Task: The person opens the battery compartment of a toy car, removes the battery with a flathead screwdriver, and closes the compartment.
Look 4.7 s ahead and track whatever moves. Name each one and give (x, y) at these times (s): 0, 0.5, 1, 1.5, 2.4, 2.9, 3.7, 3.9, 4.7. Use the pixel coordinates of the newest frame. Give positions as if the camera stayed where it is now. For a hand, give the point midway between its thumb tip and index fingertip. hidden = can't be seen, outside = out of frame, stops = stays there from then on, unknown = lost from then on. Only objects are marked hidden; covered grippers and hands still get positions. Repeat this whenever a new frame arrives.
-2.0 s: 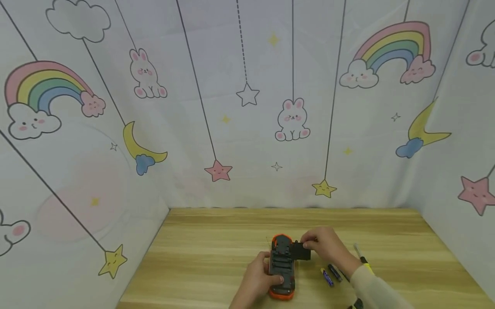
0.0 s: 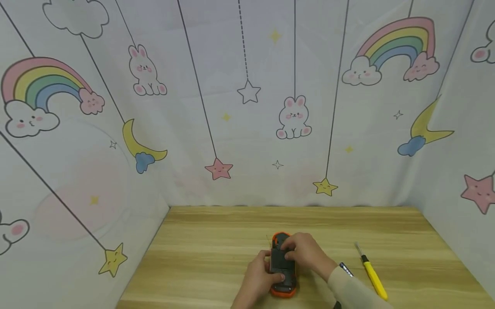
left hand: (274, 262) (274, 262) (274, 262) (274, 262) (269, 257) (272, 254) (275, 255) (271, 252) (275, 257)

